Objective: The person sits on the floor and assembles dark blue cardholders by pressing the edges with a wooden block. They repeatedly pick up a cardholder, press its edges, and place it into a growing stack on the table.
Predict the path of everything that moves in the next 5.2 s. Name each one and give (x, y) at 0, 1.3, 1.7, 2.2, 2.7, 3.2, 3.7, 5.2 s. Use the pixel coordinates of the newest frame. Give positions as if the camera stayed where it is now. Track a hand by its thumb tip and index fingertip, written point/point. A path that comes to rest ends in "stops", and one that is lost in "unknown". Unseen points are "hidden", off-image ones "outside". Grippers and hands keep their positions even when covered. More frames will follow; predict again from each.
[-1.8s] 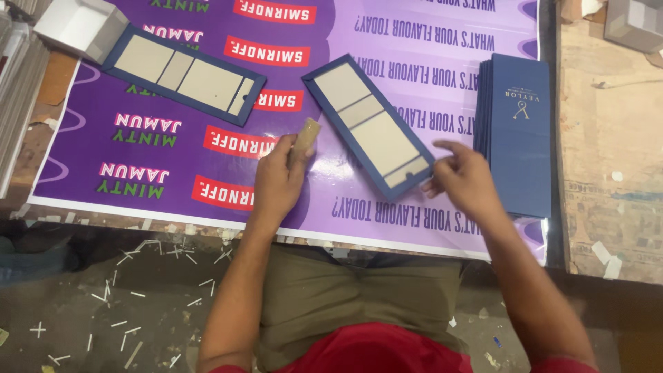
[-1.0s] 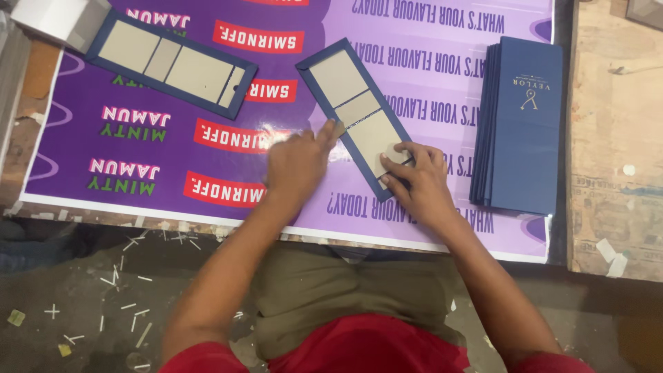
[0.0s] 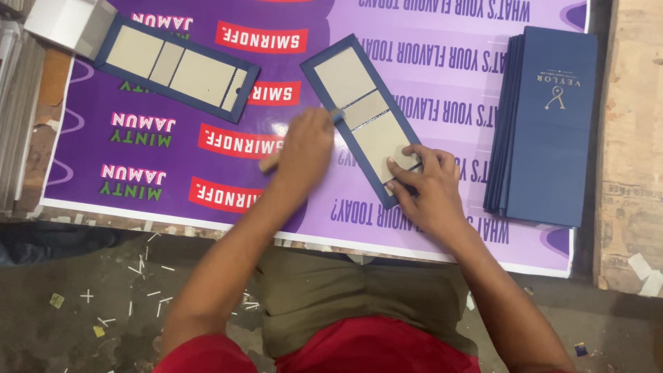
dark blue cardholder with beige panels: (369, 119) (364, 123) (365, 123) (366, 119) (361, 122) (365, 120) (396, 130) (398, 129)
flat wooden pressing stick: (298, 142) (380, 156) (337, 101) (310, 71) (360, 141) (284, 82) (270, 161) (290, 217)
left hand: (324, 132)/(327, 124) (406, 146)/(416, 127) (358, 84)/(365, 69) (337, 50)/(335, 41) (393, 132)/(398, 125) (301, 70)/(298, 55) (288, 140)/(290, 135) (323, 215)/(333, 196)
right hand: (391, 188)/(388, 167) (421, 198)/(426, 181) (420, 196)/(424, 178) (410, 194)/(424, 177) (410, 199)/(425, 183) (388, 208)/(428, 154) (370, 179)/(372, 127) (334, 134)/(331, 120)

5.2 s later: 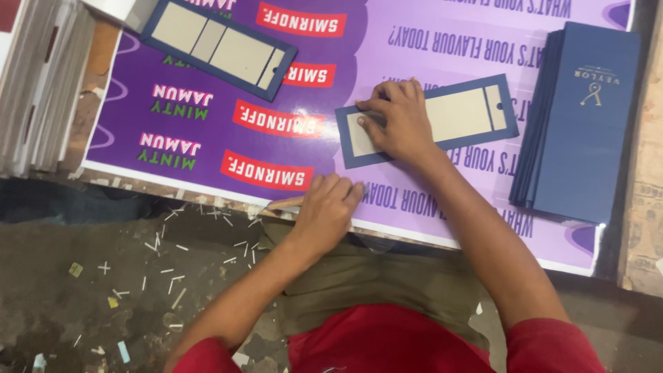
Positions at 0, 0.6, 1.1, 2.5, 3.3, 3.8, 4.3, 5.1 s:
dark blue cardholder with beige panels: (427, 120) (427, 121) (394, 126) (415, 106) (413, 106) (410, 105) (415, 134) (533, 177)
flat wooden pressing stick: (314, 198) (316, 206) (290, 186) (294, 148) (288, 94) (295, 136) (268, 148) (272, 142)
left hand: (346, 199)/(358, 181) (346, 210)/(359, 191) (314, 179)/(312, 163) (328, 151)/(338, 139) (322, 83)/(328, 77) (328, 136)/(337, 123) (297, 133)/(300, 115) (447, 197)/(428, 120)
right hand: (362, 122)/(360, 108) (364, 107)/(379, 94) (344, 171)/(354, 159) (358, 116)/(356, 85) (358, 126)/(350, 97) (357, 125)/(352, 98) (359, 165)/(363, 81) (568, 130)/(541, 161)

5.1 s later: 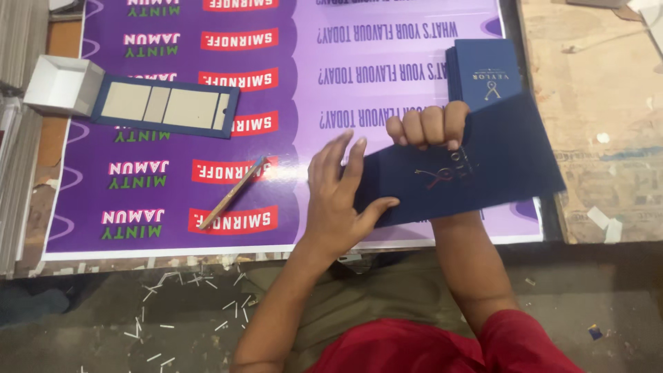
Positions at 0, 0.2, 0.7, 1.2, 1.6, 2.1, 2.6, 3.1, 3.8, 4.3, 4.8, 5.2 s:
dark blue cardholder with beige panels: (456, 166) (467, 180) (512, 129) (504, 116) (495, 116) stops
dark blue cardholder with beige panels: (166, 106) (166, 106) (166, 106) (166, 106) (166, 106) (162, 105) (177, 101) (333, 142) stops
flat wooden pressing stick: (234, 193) (234, 193) (234, 193) (234, 193) (234, 193) (234, 193) (234, 193) (234, 193) (244, 154) (255, 135) (277, 174) (304, 207)
left hand: (397, 201)/(359, 140) (400, 202)/(385, 159) (435, 136)/(465, 116) (387, 132)/(391, 113) (384, 134)/(388, 113) (241, 108)/(205, 92) (252, 129)/(229, 78) (345, 184)/(336, 162) (265, 144)/(270, 125) (282, 131)/(286, 115) (303, 166)/(305, 147) (334, 205)/(336, 185)
right hand: (463, 122)/(456, 151) (484, 133)/(455, 151) (526, 166)/(530, 130) (520, 129)/(526, 104) (515, 129)/(532, 108) (529, 160)/(574, 135) (431, 192)/(454, 156) (374, 164)/(383, 133) (303, 120)/(294, 96) (309, 115)/(295, 99) stops

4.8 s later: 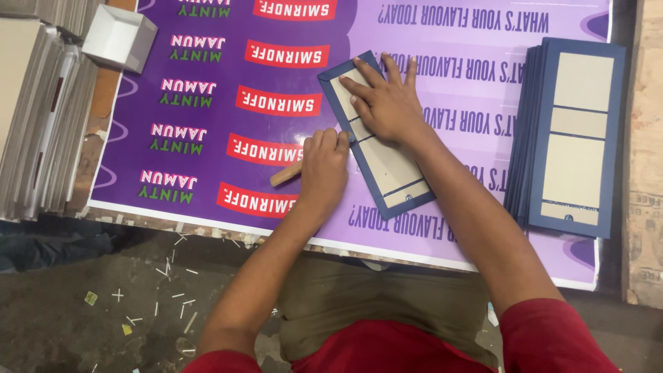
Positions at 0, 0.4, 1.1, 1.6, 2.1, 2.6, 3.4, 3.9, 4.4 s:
dark blue cardholder with beige panels: (377, 135) (377, 135) (380, 133) (381, 135) (382, 133) (386, 133) (379, 136) (380, 151) (400, 150)
flat wooden pressing stick: (312, 163) (334, 202) (339, 225) (377, 194) (377, 146) (336, 69) (318, 94) (276, 163) (289, 195)
left hand: (340, 155)/(346, 135) (366, 201)/(371, 181) (368, 219)/(377, 198) (399, 184)/(408, 167) (404, 134)/(406, 126) (361, 56)/(365, 48) (345, 75)/(346, 65) (302, 137)/(299, 137) (318, 175)/(319, 164)
right hand: (355, 99)/(343, 80) (353, 97)/(342, 79) (351, 111)/(363, 56) (432, 195)/(437, 182) (423, 204)/(427, 197) (422, 202)/(428, 195) (387, 213)/(432, 163) (414, 193)/(408, 131) (358, 161)/(352, 133)

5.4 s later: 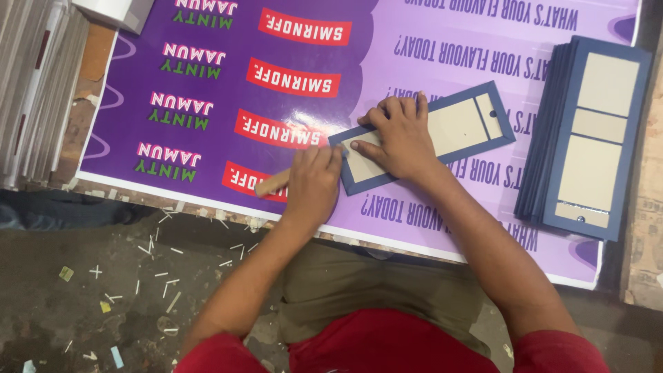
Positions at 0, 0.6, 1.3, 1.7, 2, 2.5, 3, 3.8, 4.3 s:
flat wooden pressing stick: (300, 170) (309, 200) (302, 163) (308, 215) (308, 199) (296, 156) (333, 234) (330, 233) (279, 156)
left hand: (335, 167)/(340, 145) (337, 199)/(352, 179) (332, 162)/(338, 145) (339, 215)/(348, 196) (345, 194)/(349, 176) (325, 154)/(328, 135) (357, 235)/(372, 215) (351, 231)/(360, 214) (304, 157)/(312, 139)
right hand: (354, 145)/(365, 121) (353, 144)/(365, 118) (354, 147)/(365, 122) (353, 144)/(364, 120) (354, 144)/(365, 119) (352, 140)/(363, 117) (363, 178)/(354, 157) (374, 157)/(380, 89) (368, 184)/(355, 117)

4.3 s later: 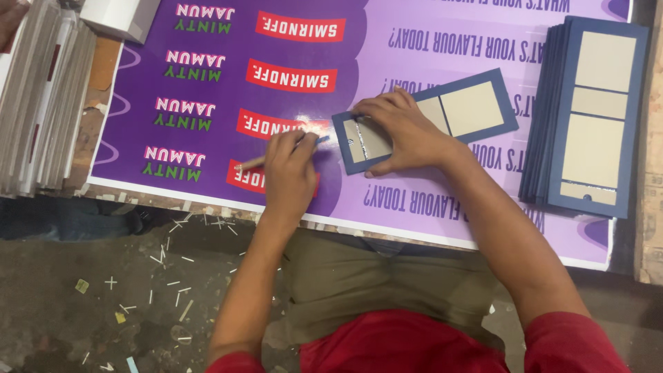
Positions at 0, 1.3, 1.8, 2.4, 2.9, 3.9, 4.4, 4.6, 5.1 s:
dark blue cardholder with beige panels: (425, 121) (423, 122) (425, 123) (420, 125) (424, 124) (420, 122) (418, 119) (413, 125) (409, 126)
flat wooden pressing stick: (282, 153) (293, 124) (297, 140) (296, 184) (295, 138) (301, 173) (280, 165) stops
left hand: (306, 154)/(314, 135) (324, 114)/(332, 102) (332, 140)/(338, 124) (319, 184)/(331, 162) (328, 135)/(336, 117) (331, 159)/(339, 141) (308, 141)/(305, 125) stops
right hand: (372, 178)/(355, 112) (369, 182)/(354, 101) (364, 182)/(353, 100) (362, 185)/(351, 106) (365, 183)/(353, 105) (379, 192)/(347, 121) (360, 188)/(344, 126) (359, 189)/(352, 163) (373, 131)/(414, 72)

